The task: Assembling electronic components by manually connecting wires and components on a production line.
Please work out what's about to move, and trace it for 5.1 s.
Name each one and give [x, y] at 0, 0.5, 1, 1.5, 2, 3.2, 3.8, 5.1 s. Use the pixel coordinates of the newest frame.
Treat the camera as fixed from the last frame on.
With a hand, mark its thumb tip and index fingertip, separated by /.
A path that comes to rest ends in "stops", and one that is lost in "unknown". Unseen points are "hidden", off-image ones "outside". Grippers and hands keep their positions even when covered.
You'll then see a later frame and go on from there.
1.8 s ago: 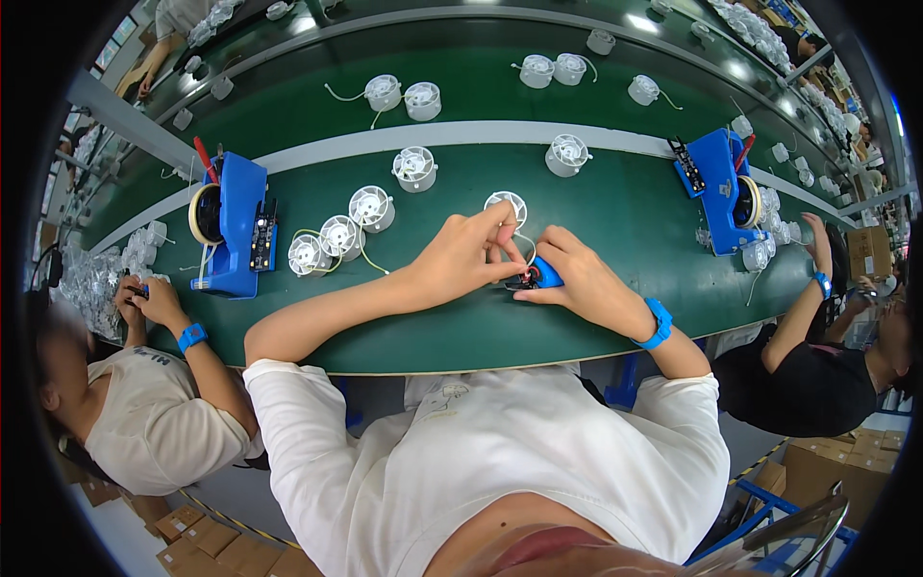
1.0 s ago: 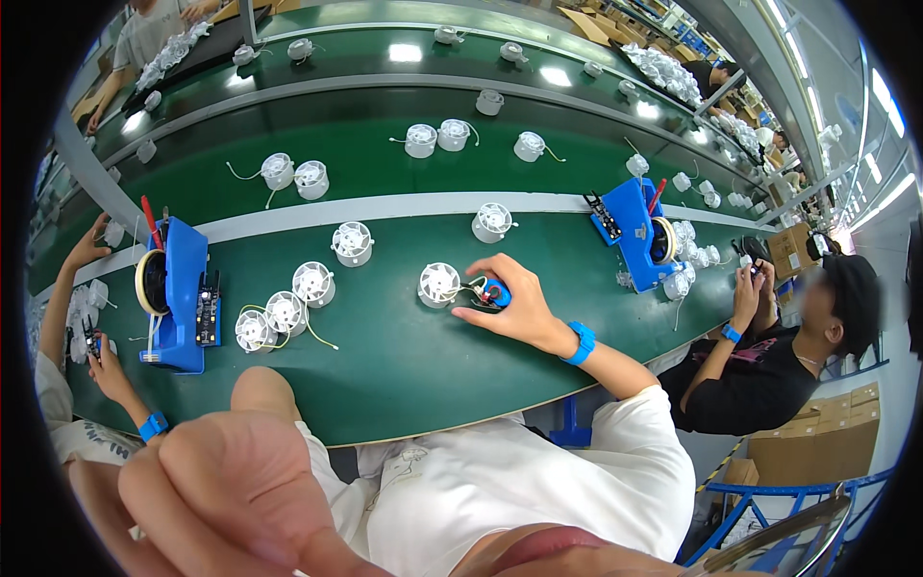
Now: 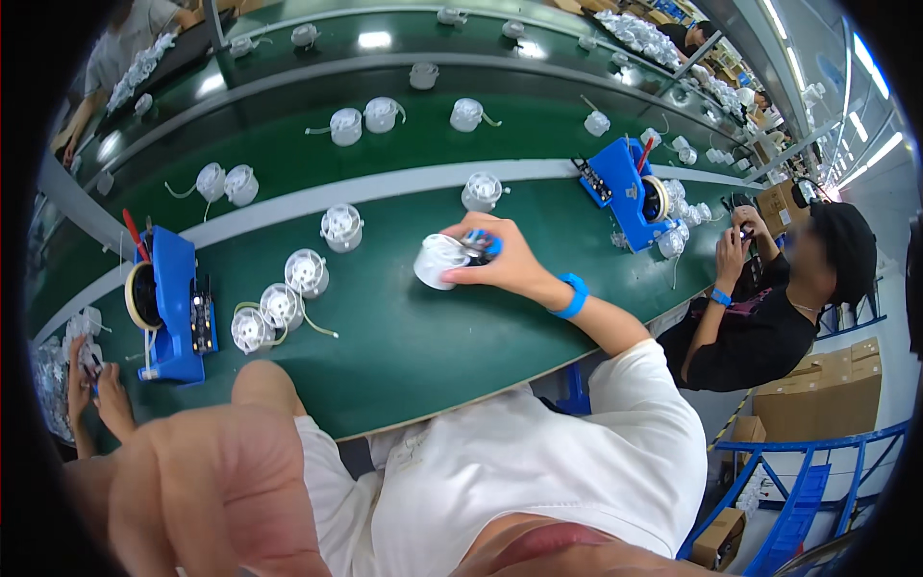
blue battery tester with circuit board: [483, 247] [550, 224] [542, 230] [572, 193] [631, 211] [551, 241] [581, 219] [532, 284]
small white wired fan: [440, 261] [516, 260] [509, 273] [562, 232] [614, 260] [514, 242] [514, 196] [446, 51]
left hand: [369, 519]/[120, 521] outside unknown
right hand: [454, 281]/[448, 238] [524, 303]/[489, 236] [509, 303]/[477, 237] [533, 274]/[491, 212] [581, 281]/[545, 213] [510, 269]/[518, 210] [550, 248]/[548, 221] [525, 309]/[517, 288]

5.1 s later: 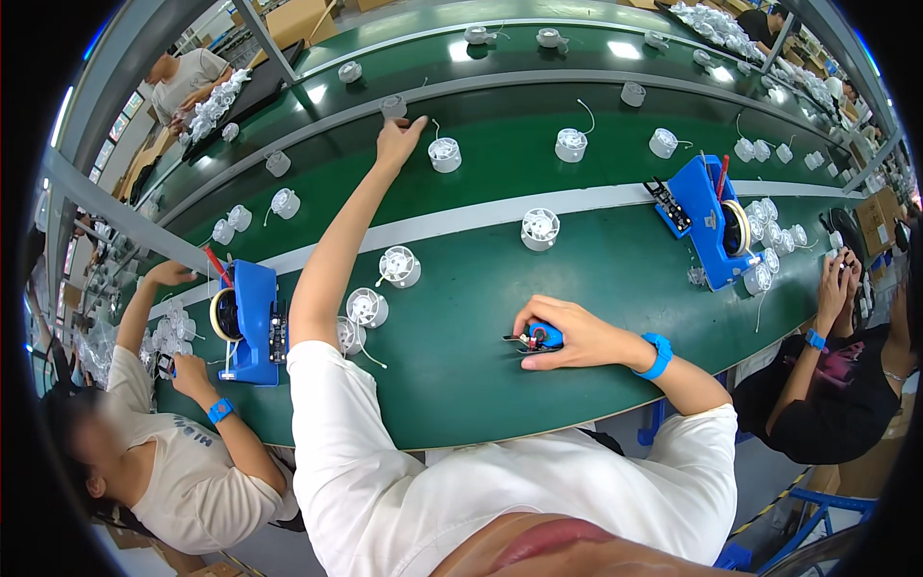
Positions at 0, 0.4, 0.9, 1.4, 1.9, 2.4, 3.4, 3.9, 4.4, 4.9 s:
blue battery tester with circuit board: [539, 338] [538, 326] [542, 323] [523, 337] [510, 332] [508, 331] [561, 253] [613, 315] [697, 311] [649, 339]
small white wired fan: [444, 154] [448, 199] [444, 323] [419, 330] [394, 335] [388, 324] [431, 313] [515, 345] [686, 373] [559, 352]
small white wired fan: [571, 144] [571, 144] [571, 144] [571, 144] [571, 144] [571, 144] [571, 144] [493, 157] [457, 165] [439, 265]
small white wired fan: [663, 143] [663, 143] [663, 143] [663, 143] [663, 143] [663, 143] [663, 143] [663, 143] [440, 172] [442, 263]
left hand: [418, 127]/[390, 122] [449, 206]/[454, 170] [462, 287]/[489, 283] [489, 309]/[484, 305] [490, 321]/[462, 309] [490, 325]/[464, 310] [470, 318]/[438, 205] [405, 180]/[368, 134] [479, 179]/[468, 145] [481, 274]/[486, 230]
right hand: [524, 365]/[523, 340] [524, 349]/[521, 330] [525, 344]/[525, 327] [512, 360]/[515, 328] [499, 354]/[505, 313] [497, 353]/[505, 312] [524, 297]/[509, 256] [585, 381]/[563, 304] [663, 381]/[611, 326] [580, 371]/[586, 305]

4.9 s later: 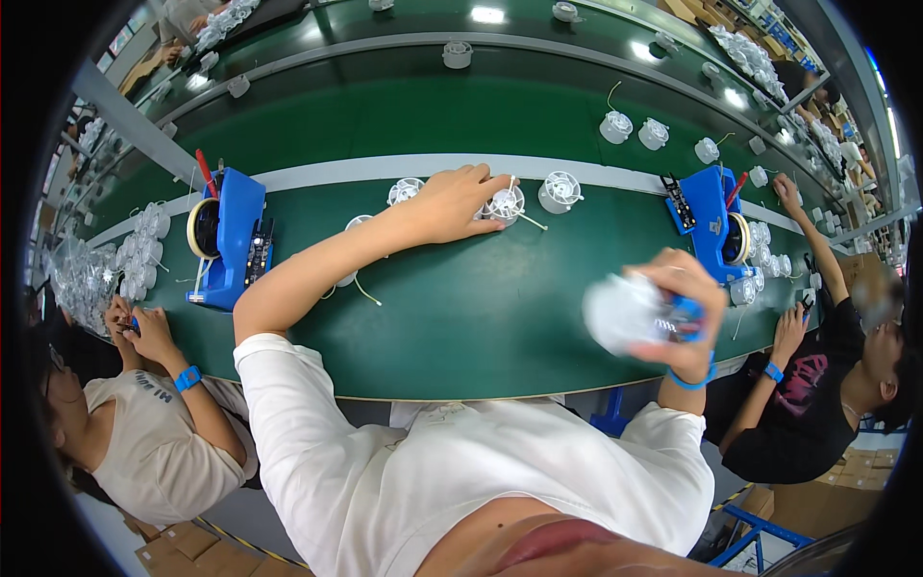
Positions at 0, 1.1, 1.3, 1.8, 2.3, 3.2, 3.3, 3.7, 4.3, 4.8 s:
blue battery tester with circuit board: [679, 319] [696, 360] [718, 389] [795, 399] [726, 353] [640, 307] [640, 307] [594, 309] [563, 300] [530, 297]
small white wired fan: [625, 313] [667, 325] [702, 346] [814, 339] [769, 332] [536, 148] [496, 83] [463, 45] [266, 86] [266, 86]
small white wired fan: [479, 206] [468, 206] [468, 206] [468, 206] [468, 206] [468, 206] [468, 206] [468, 206] [468, 206] [467, 224]
small white wired fan: [653, 134] [653, 134] [606, 119] [649, 236] stops
left hand: [499, 226]/[513, 184] [595, 143]/[605, 90] [598, 139]/[598, 99] [628, 253]/[644, 215] [609, 219]/[640, 179] [517, 172]/[531, 120] [489, 106]/[492, 64] [463, 60]/[447, 47] [517, 162]/[498, 173] [498, 243]/[494, 242]
right hand: [609, 337]/[629, 276] [675, 356]/[720, 308] [660, 386]/[711, 344] [728, 367]/[759, 323] [665, 358]/[688, 301] [626, 357]/[602, 318] [622, 364]/[603, 331] [572, 355]/[569, 328] [539, 337]/[542, 315] [505, 333]/[517, 302]

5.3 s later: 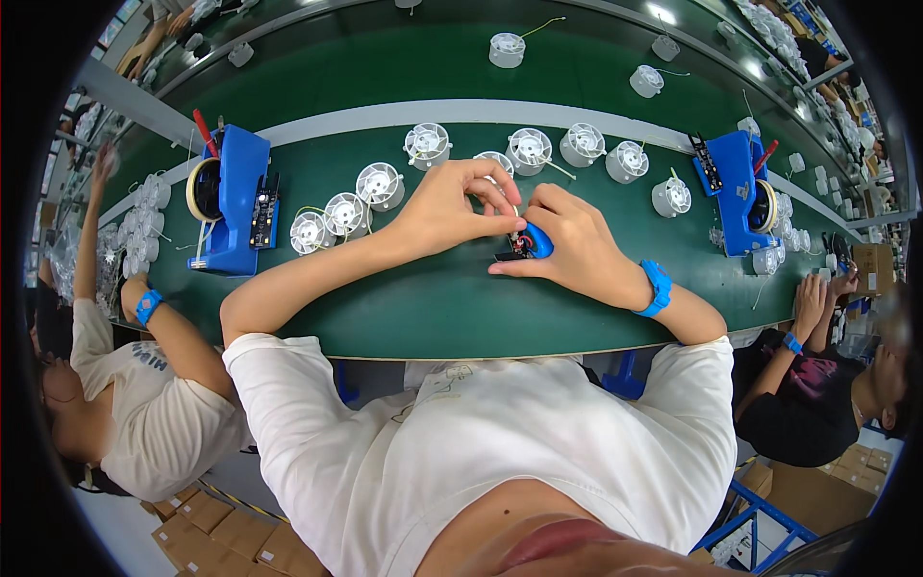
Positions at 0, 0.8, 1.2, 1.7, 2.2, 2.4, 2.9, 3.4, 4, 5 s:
blue battery tester with circuit board: [529, 242] [526, 238] [524, 241] [518, 243] [504, 185] [605, 205] [671, 243] [641, 251] [666, 276] [729, 251]
small white wired fan: [492, 172] [492, 170] [490, 172] [492, 174] [485, 177] [567, 250] [627, 273] [588, 258] [615, 300] [668, 222]
left hand: [519, 229]/[510, 206] [520, 229]/[493, 194] [514, 233]/[489, 202] [492, 221]/[471, 188] [435, 189]/[424, 120] [441, 194]/[426, 118] [495, 109]/[472, 81] [481, 77]/[457, 25] [486, 11]/[479, 15] [563, 278]/[575, 127]
right hand: [502, 271]/[526, 225] [499, 263]/[529, 224] [498, 265]/[531, 227] [493, 259]/[514, 216] [491, 209]/[502, 162] [576, 259]/[550, 205] [650, 290]/[629, 235] [610, 320]/[600, 238] [635, 348]/[616, 264] [652, 258]/[690, 199]

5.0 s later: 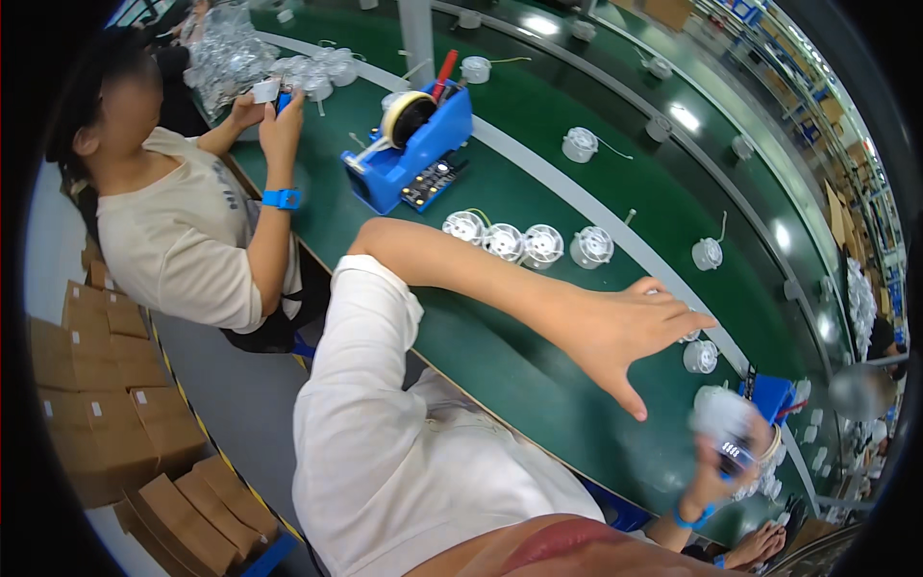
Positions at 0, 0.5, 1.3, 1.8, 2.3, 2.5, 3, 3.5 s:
blue battery tester with circuit board: [734, 456] [681, 401] [688, 429] [693, 433] [645, 411] [627, 408] [625, 408] [633, 393]
small white wired fan: [720, 414] [649, 373] [681, 356] [710, 171] [638, 101] stops
left hand: [633, 409]/[711, 321] [618, 405]/[681, 334] [617, 383]/[671, 346] [667, 164]/[666, 133] [675, 175]/[672, 155] [669, 292]/[678, 275] [648, 341]/[641, 330] [645, 348]/[649, 340]
right hand: [683, 433]/[731, 409] [633, 395]/[670, 361] [655, 452]/[658, 425] [674, 463]/[664, 440] [612, 431]/[622, 410] [597, 426]/[608, 406] [593, 425]/[604, 402] [605, 399]/[633, 385]

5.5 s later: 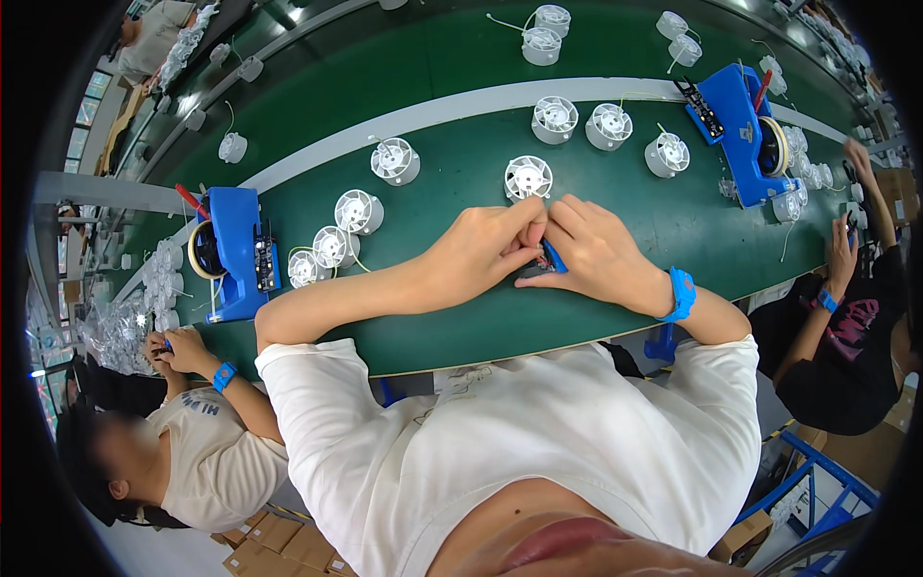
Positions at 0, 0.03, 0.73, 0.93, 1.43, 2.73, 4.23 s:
blue battery tester with circuit board: [544, 260] [544, 258] [554, 260] [554, 258] [558, 282] [643, 324] [624, 310]
small white wired fan: [528, 180] [527, 179] [531, 181] [531, 186] [525, 187] [605, 215] [615, 219]
left hand: [542, 256]/[530, 234] [540, 255]/[528, 232] [527, 216]/[528, 161] [528, 217]/[526, 164] [525, 217]/[524, 163] [590, 281]/[613, 229] [618, 297]/[625, 273]
right hand: [534, 277]/[549, 237] [534, 277]/[550, 235] [534, 285]/[552, 242] [534, 284]/[553, 242] [544, 309]/[556, 273] [620, 357]/[645, 331] [598, 330]/[626, 286]

